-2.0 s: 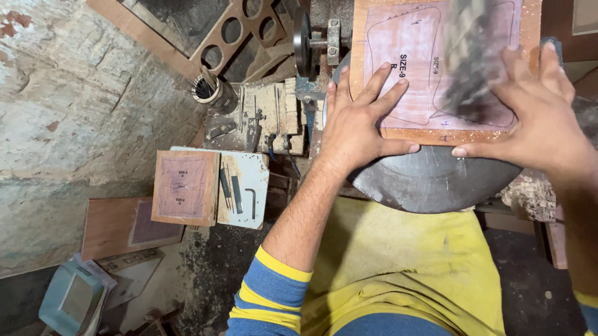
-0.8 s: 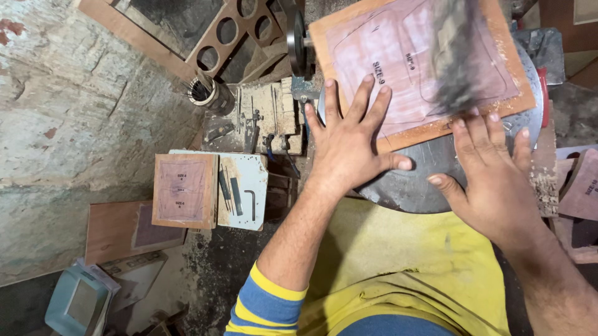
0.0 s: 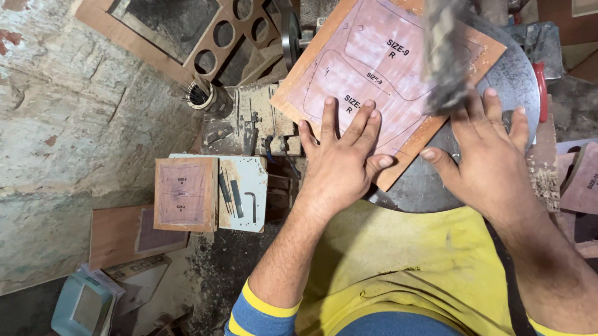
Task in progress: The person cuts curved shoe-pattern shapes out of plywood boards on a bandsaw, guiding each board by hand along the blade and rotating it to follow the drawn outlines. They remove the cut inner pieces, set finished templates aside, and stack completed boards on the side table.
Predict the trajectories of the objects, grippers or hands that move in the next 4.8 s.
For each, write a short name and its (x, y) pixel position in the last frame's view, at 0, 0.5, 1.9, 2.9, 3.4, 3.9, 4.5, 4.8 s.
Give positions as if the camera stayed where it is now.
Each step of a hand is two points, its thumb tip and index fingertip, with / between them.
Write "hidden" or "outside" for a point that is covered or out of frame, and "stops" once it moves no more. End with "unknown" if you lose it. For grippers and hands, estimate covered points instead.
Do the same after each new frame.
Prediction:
plywood board with pink SIZE-9 shoe patterns: (386, 78) (374, 92) (363, 117) (361, 120) (361, 114) (360, 116) (361, 109) (361, 107)
left hand: (394, 162)/(374, 114) (386, 166)/(377, 126) (413, 212)/(392, 118) (368, 175)/(323, 114) (313, 157)/(310, 141) (315, 162)/(312, 146) (316, 155)/(312, 140) (316, 152)/(312, 138)
right hand: (422, 152)/(451, 99) (425, 149)/(446, 95) (447, 129)/(439, 97) (439, 195)/(449, 123) (443, 188)/(447, 117) (445, 191)/(445, 118) (444, 182)/(447, 111) (442, 181)/(448, 116)

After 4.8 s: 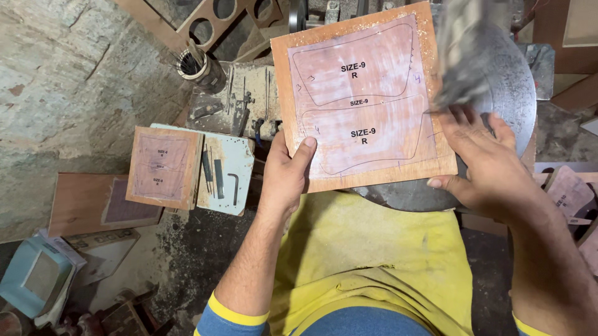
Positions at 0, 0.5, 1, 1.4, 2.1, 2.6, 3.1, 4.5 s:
plywood board with pink SIZE-9 shoe patterns: (362, 100) (360, 99) (360, 95) (361, 93) (361, 88) (361, 86) (360, 84) (359, 76)
left hand: (311, 140)/(308, 125) (310, 139)/(307, 127) (312, 137)/(307, 124) (312, 135)/(306, 123) (313, 133)/(308, 122) (313, 129)/(307, 121) (313, 127)/(307, 119) (315, 122)/(308, 115)
right hand: (430, 184)/(445, 120) (434, 179)/(443, 119) (436, 173)/(444, 112) (434, 168)/(439, 120) (436, 162)/(443, 116) (438, 160)/(442, 114) (440, 158)/(441, 117) (440, 143)/(445, 112)

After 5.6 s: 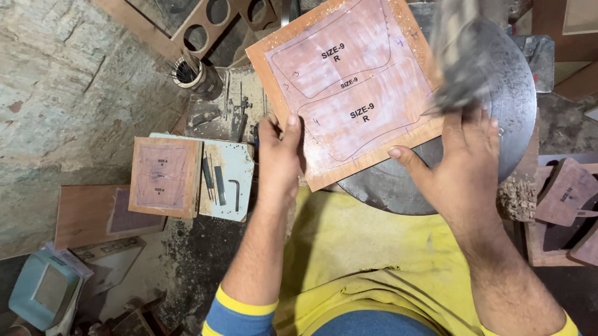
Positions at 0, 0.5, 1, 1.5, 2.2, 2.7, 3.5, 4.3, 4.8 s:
plywood board with pink SIZE-9 shoe patterns: (352, 83) (347, 91) (342, 106) (342, 126) (349, 148) (357, 159) (359, 157) (361, 152) (360, 147)
left hand: (294, 118)/(289, 113) (270, 94)/(266, 86) (269, 128)/(243, 103) (260, 154)/(246, 140) (270, 181)/(274, 166) (295, 203)/(294, 193) (300, 206)/(299, 197) (303, 200)/(301, 191) (301, 195)/(299, 186)
right hand: (392, 154)/(451, 97) (398, 156)/(449, 94) (410, 160)/(437, 109) (421, 158)/(435, 100) (433, 145)/(435, 82) (438, 140)/(438, 100) (440, 134)/(436, 103) (443, 127)/(433, 107) (445, 117)/(435, 104)

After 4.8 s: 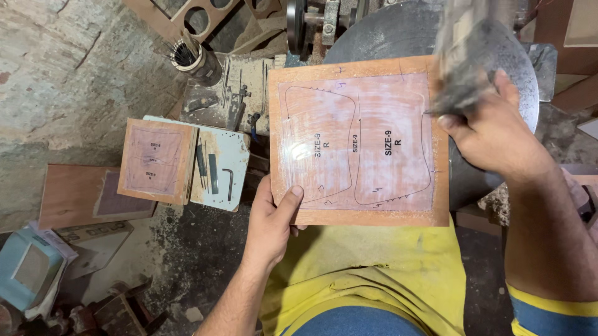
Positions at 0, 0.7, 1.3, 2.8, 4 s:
plywood board with pink SIZE-9 shoe patterns: (359, 144) (359, 137) (359, 131) (361, 111) (364, 93)
left hand: (296, 188)/(295, 179) (296, 181)/(294, 173) (296, 172)/(293, 162) (292, 146)/(290, 136) (292, 120)/(292, 111)
right hand: (446, 119)/(437, 105) (446, 111)/(443, 88) (449, 115)/(435, 95) (451, 104)/(441, 84) (460, 93)/(458, 79)

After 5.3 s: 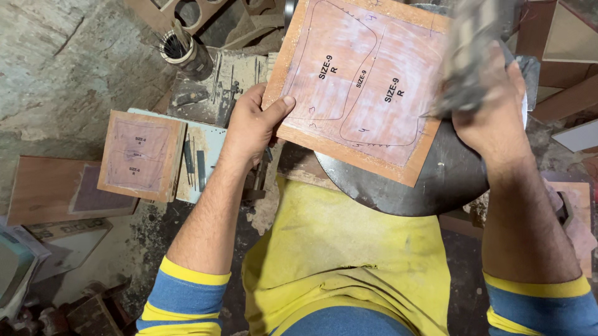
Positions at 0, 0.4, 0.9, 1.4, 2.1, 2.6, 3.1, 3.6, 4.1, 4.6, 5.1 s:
plywood board with pink SIZE-9 shoe patterns: (363, 81) (364, 82) (365, 77) (367, 71) (366, 69) (362, 68) (358, 71) (351, 78) (344, 87) (338, 101) (336, 119)
left hand: (290, 100)/(290, 93) (291, 99)/(289, 96) (292, 90)/(291, 88) (294, 83)/(292, 80) (293, 83)/(291, 79) (291, 88)/(289, 85) (287, 99)/(286, 96) (286, 115)/(284, 113) (285, 133)/(282, 130) (289, 159)/(284, 156) (302, 190)/(300, 186)
right hand: (453, 92)/(460, 67) (424, 170)/(437, 105) (415, 171)/(444, 96) (417, 165)/(449, 86) (420, 165)/(436, 111) (420, 160)/(439, 106) (415, 144)/(441, 65) (426, 141)/(437, 87) (433, 139)/(434, 110) (448, 138)/(426, 85) (446, 131)/(427, 86)

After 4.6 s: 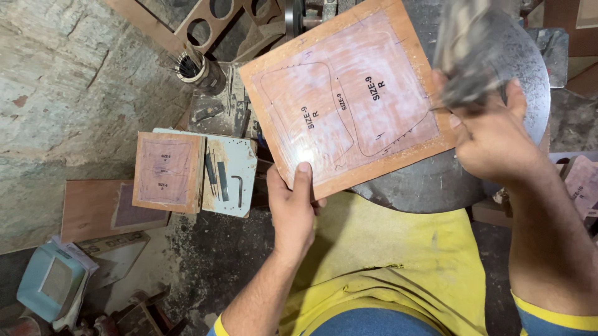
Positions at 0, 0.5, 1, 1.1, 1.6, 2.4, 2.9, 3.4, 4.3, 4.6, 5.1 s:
plywood board with pink SIZE-9 shoe patterns: (346, 102) (346, 119) (346, 131) (347, 134) (353, 150) (352, 151) (351, 151) (351, 152) (355, 151) stops
left hand: (302, 165)/(297, 161) (317, 194)/(315, 190) (337, 214)/(336, 204) (341, 217)/(341, 208) (374, 251)/(369, 235) (241, 191)/(242, 189) (269, 152)/(263, 147) (269, 151)/(267, 149) (275, 157)/(282, 154) stops
right hand: (467, 127)/(437, 75) (464, 120)/(439, 75) (464, 114)/(441, 94) (467, 115)/(450, 93) (463, 104)/(466, 51) (464, 108)/(447, 95) (462, 105)/(469, 65) (460, 109)/(449, 115) (451, 97)/(477, 65) (463, 99)/(453, 89) (459, 98)/(458, 90)

